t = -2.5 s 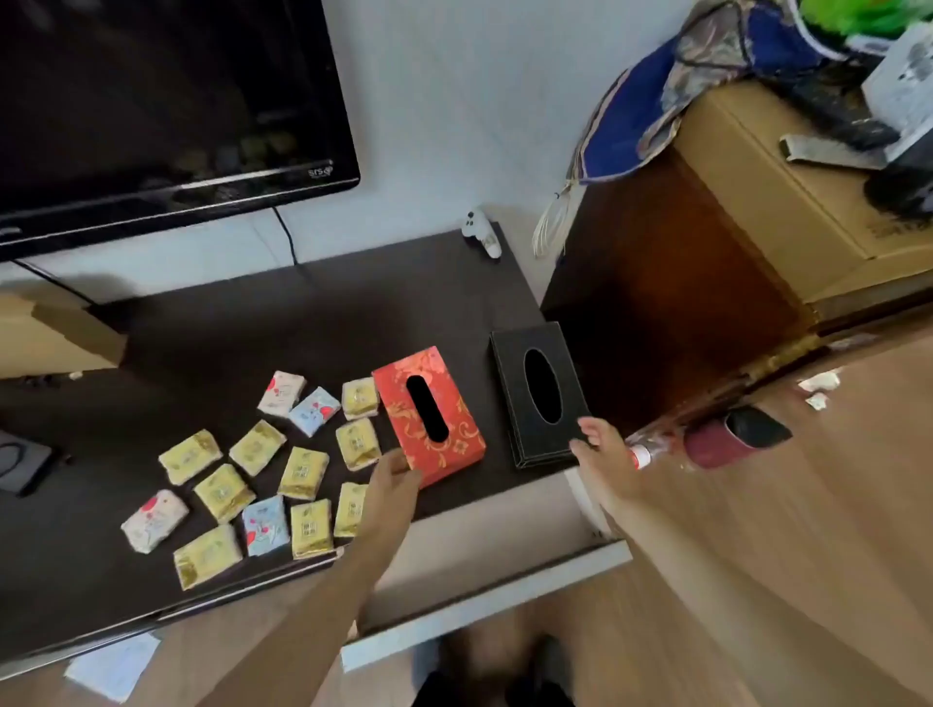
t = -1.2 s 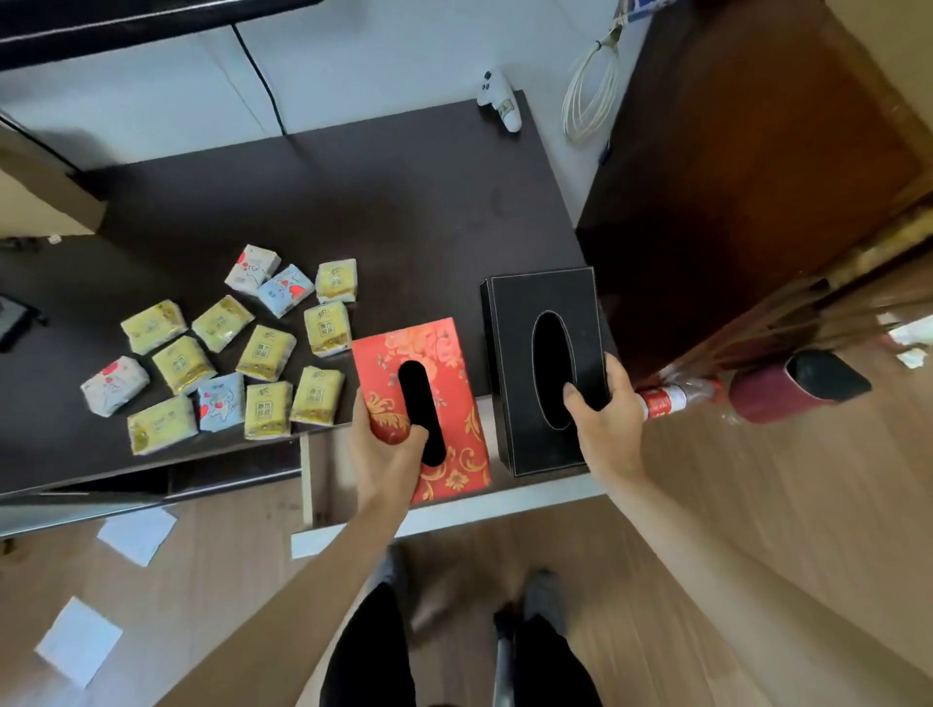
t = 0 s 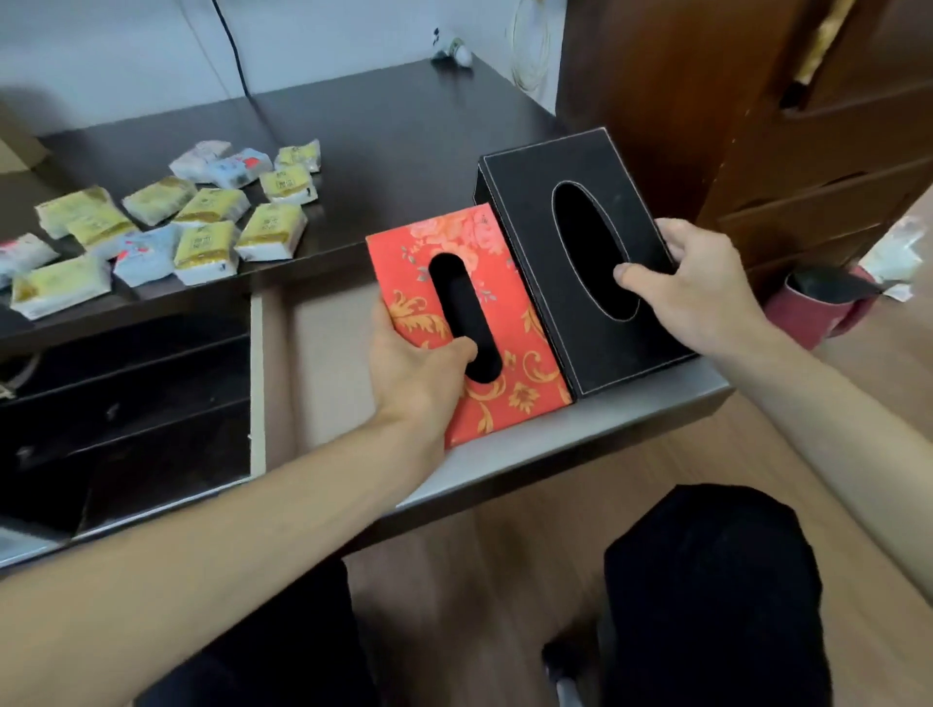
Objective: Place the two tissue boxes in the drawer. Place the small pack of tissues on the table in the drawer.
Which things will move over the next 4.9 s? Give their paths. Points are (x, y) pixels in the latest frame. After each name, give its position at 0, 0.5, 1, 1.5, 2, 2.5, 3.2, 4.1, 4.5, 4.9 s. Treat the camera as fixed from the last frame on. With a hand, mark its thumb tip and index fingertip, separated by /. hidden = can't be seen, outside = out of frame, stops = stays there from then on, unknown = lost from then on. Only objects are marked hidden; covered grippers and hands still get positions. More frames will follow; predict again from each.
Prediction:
red floral tissue box: (466, 321) (479, 381) (480, 389) (511, 374) (519, 376) (518, 382) (516, 390) stops
black leather tissue box: (586, 259) (581, 323) (582, 336) (614, 324) (626, 338) (629, 341) (509, 311) stops
yellow tissue pack: (206, 251) (206, 251) (206, 251) (206, 251) (206, 251) (206, 251) (206, 251) (214, 255) (332, 355) (340, 366)
yellow tissue pack: (271, 230) (271, 230) (271, 230) (271, 230) (271, 230) (271, 230) (271, 230) (312, 288) (375, 334) (385, 348)
left hand: (467, 357)/(433, 298) (481, 397)/(447, 360) (452, 373)/(439, 369) (476, 367)/(466, 355) (492, 341)/(468, 313) (495, 342)/(466, 316) (192, 204)/(213, 218) (239, 287)/(216, 228) (343, 376)/(325, 322) (339, 393)/(321, 352)
right hand: (614, 269)/(615, 243) (599, 326)/(618, 321) (598, 337)/(624, 324) (626, 344)/(656, 292) (547, 261)/(551, 258) (540, 265)/(545, 277) (313, 177)/(305, 190) (324, 324)/(316, 273) (373, 360)/(372, 282) (396, 373)/(400, 334)

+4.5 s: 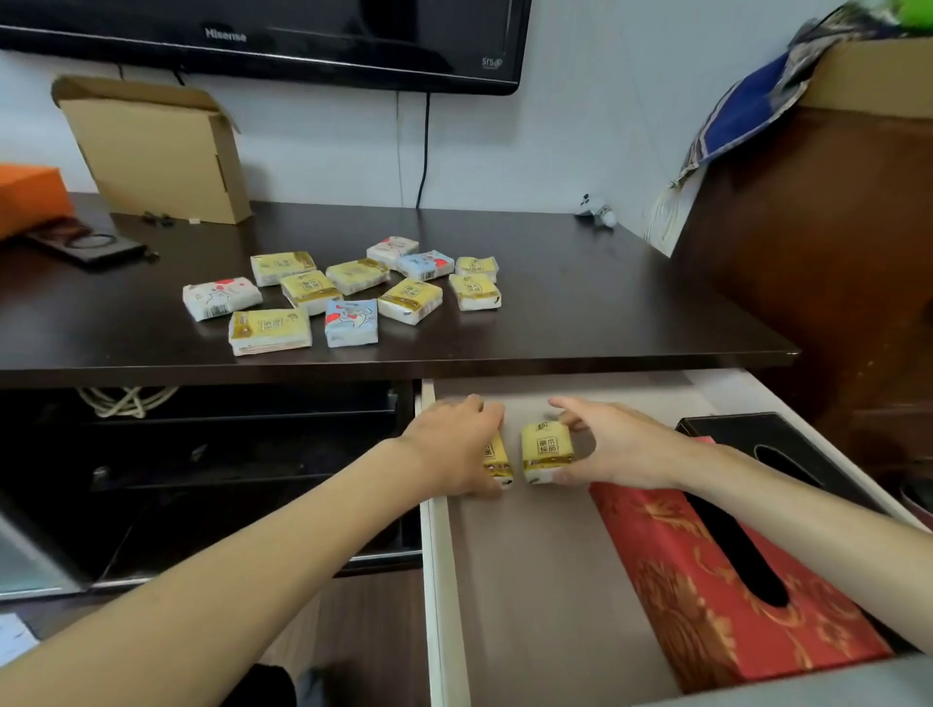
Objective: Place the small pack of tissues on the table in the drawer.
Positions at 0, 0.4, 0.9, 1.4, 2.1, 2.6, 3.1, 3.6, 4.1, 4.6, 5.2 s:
yellow tissue pack: (547, 449) (547, 465) stops
yellow tissue pack: (270, 329) (270, 329) (270, 329) (270, 329) (276, 331) (295, 347) (487, 484) (525, 547) (532, 539) (530, 537) (522, 540)
yellow tissue pack: (410, 300) (410, 300) (410, 300) (410, 300) (406, 299) (432, 314) (566, 485) (576, 532) (579, 537) (572, 530) (570, 528)
left hand: (506, 486)/(494, 423) (491, 503)/(473, 451) (505, 503)/(488, 453) (466, 385)/(450, 384) (284, 352)/(270, 309) (302, 385)/(293, 321) (502, 538)/(478, 455) (537, 594)/(506, 512) (541, 575)/(519, 515) (552, 579)/(523, 503) (528, 556)/(513, 508)
right hand: (548, 479)/(546, 394) (559, 497)/(559, 454) (550, 494)/(544, 455) (519, 345)/(515, 347) (392, 309)/(415, 291) (423, 334)/(435, 291) (583, 529)/(558, 456) (579, 573)/(564, 506) (588, 567)/(572, 523) (574, 566)/(557, 506) (582, 563)/(554, 492)

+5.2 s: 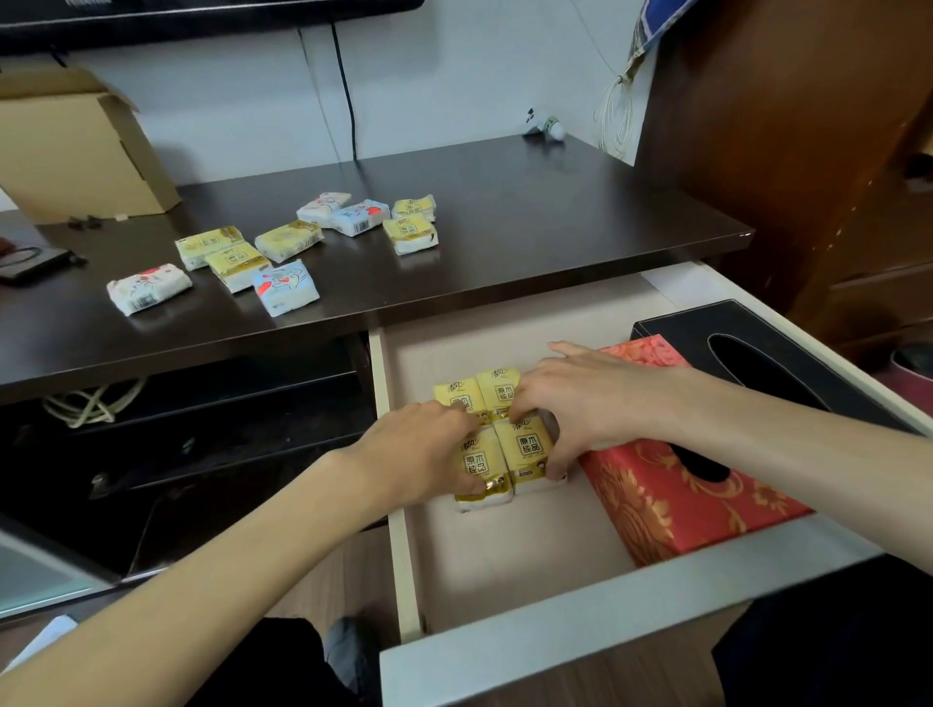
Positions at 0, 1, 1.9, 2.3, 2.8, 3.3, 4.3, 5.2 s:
yellow tissue pack: (239, 265) hidden (252, 268) (250, 248) (511, 510) (512, 547) (508, 538) (499, 519)
yellow tissue pack: (411, 235) (411, 235) (380, 258) (405, 254) (571, 485) (573, 520) (564, 520) (560, 507)
left hand: (488, 480)/(472, 439) (285, 246)/(289, 236) (249, 286)/(233, 257) (252, 272)/(224, 224) (513, 555)/(497, 485) (520, 586)/(511, 514) (515, 576)/(509, 511) (281, 277)/(281, 278)
right hand: (540, 478)/(513, 418) (413, 228)/(407, 217) (372, 281)/(377, 257) (396, 277)/(410, 252) (582, 515)/(535, 455) (567, 558)/(564, 493) (575, 546)/(561, 515) (382, 244)/(370, 248)

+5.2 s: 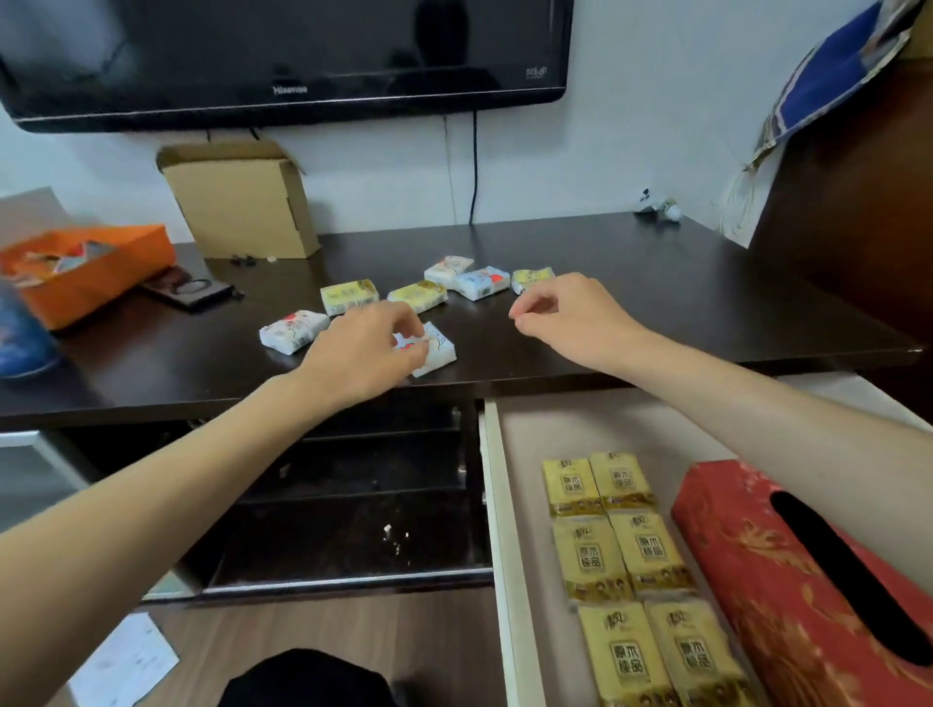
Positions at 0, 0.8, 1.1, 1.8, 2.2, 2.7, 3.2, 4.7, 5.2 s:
white cartoon tissue pack: (448, 271) (451, 268) (453, 272) (559, 304) (583, 460) (572, 474) (577, 470) stops
blue cartoon tissue pack: (483, 281) (480, 274) (546, 263) (653, 360) (654, 449) (617, 470) (625, 470) stops
yellow tissue pack: (350, 296) (350, 296) (350, 296) (350, 296) (350, 296) (350, 296) (350, 296) (367, 295) (385, 304)
yellow tissue pack: (417, 296) (417, 296) (417, 296) (417, 296) (417, 296) (417, 296) (417, 296) (432, 294) (450, 294)
left hand: (426, 342)/(423, 341) (433, 272)/(446, 251) (443, 286)/(473, 253) (576, 325)/(558, 288) (608, 487)/(597, 426) (592, 502)/(597, 437) (610, 489)/(600, 420) (380, 302)/(363, 286) (391, 316)/(378, 290)
right hand: (520, 320)/(508, 322) (469, 286)/(491, 255) (533, 281)/(544, 240) (656, 394)/(640, 306) (670, 485)/(629, 397) (632, 498)/(602, 415) (628, 485)/(596, 408) (434, 285)/(451, 293) (433, 311)/(465, 290)

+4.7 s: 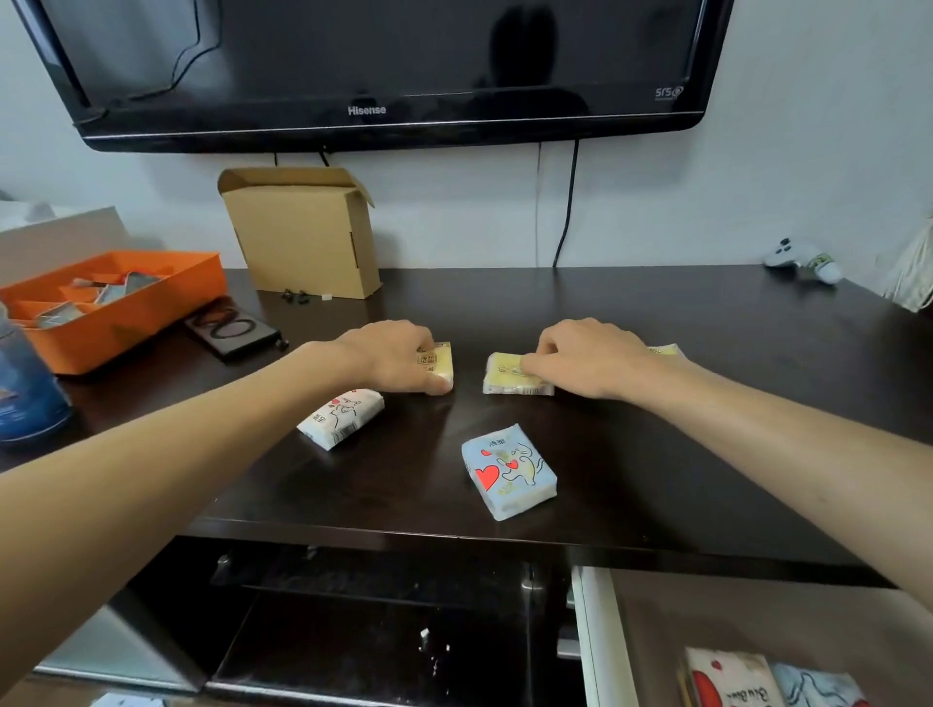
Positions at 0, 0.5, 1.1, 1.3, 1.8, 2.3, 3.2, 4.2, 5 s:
yellow tissue pack: (433, 364) (454, 378) (470, 369) (498, 350) outside outside outside outside outside
yellow tissue pack: (518, 373) (545, 381) (562, 389) (608, 372) outside outside outside outside outside
blue cartoon tissue pack: (509, 471) (509, 471) (509, 471) (509, 471) (509, 471) (509, 471) (509, 471) (518, 463) (639, 531)
yellow tissue pack: (668, 353) (668, 353) (668, 353) (668, 353) (668, 353) (668, 353) (668, 353) (647, 368) (737, 497)
left hand: (450, 379)/(429, 351) (461, 399)/(447, 358) (480, 389)/(461, 353) (510, 374)/(485, 338) outside outside outside (537, 501)/(520, 434) (672, 590)/(647, 508)
right hand: (522, 364)/(541, 373) (521, 404)/(565, 378) (544, 413)/(575, 391) (590, 399)/(609, 370) outside outside outside (650, 391)/(650, 365) (747, 545)/(762, 513)

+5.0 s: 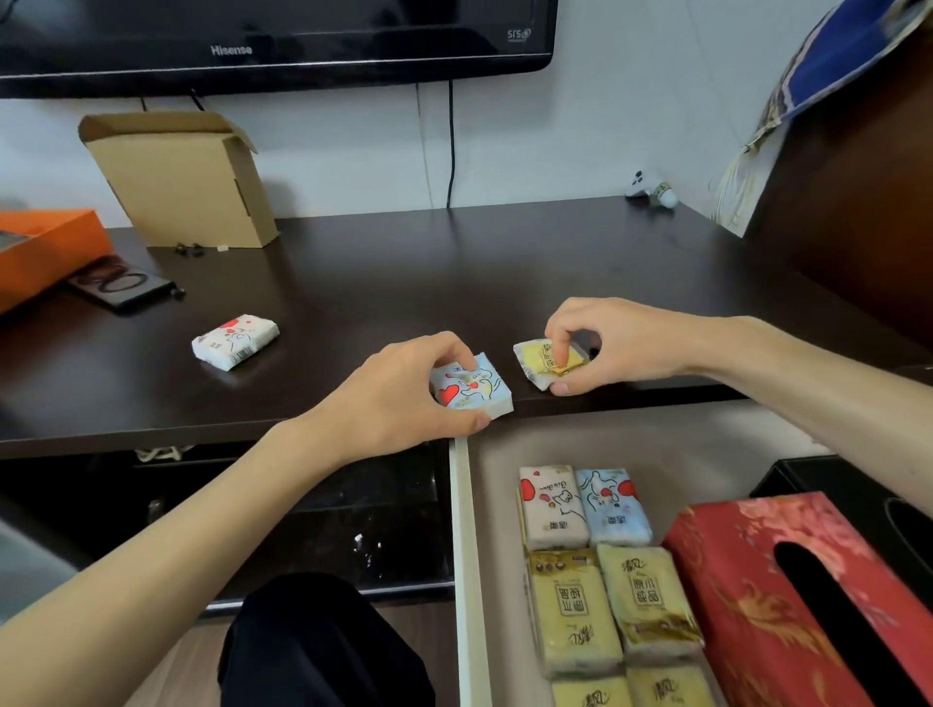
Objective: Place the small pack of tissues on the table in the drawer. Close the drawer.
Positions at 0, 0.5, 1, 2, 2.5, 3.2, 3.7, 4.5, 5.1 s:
drawer with silver front: (700, 561) (700, 561) (700, 561) (700, 561) (700, 561) (700, 561) (700, 561) (700, 561) (826, 676)
blue cartoon tissue pack: (471, 388) (562, 524) outside outside stops
yellow tissue pack: (551, 361) (628, 440) outside outside stops
white cartoon tissue pack: (235, 341) (235, 341) (235, 341) (235, 341) (233, 337) (321, 337) (471, 369) (661, 625) (719, 700)
left hand: (486, 419)/(474, 369) (590, 591)/(565, 502) outside outside/(590, 674) (238, 355)/(220, 327) (316, 368)/(319, 351) (418, 393)/(451, 377) outside outside
right hand: (550, 390)/(562, 368) (629, 490)/(636, 442) outside (651, 625)/(656, 633) (410, 341)/(406, 306) (447, 357)/(442, 318) (479, 400)/(469, 352) (666, 674)/(660, 604) outside

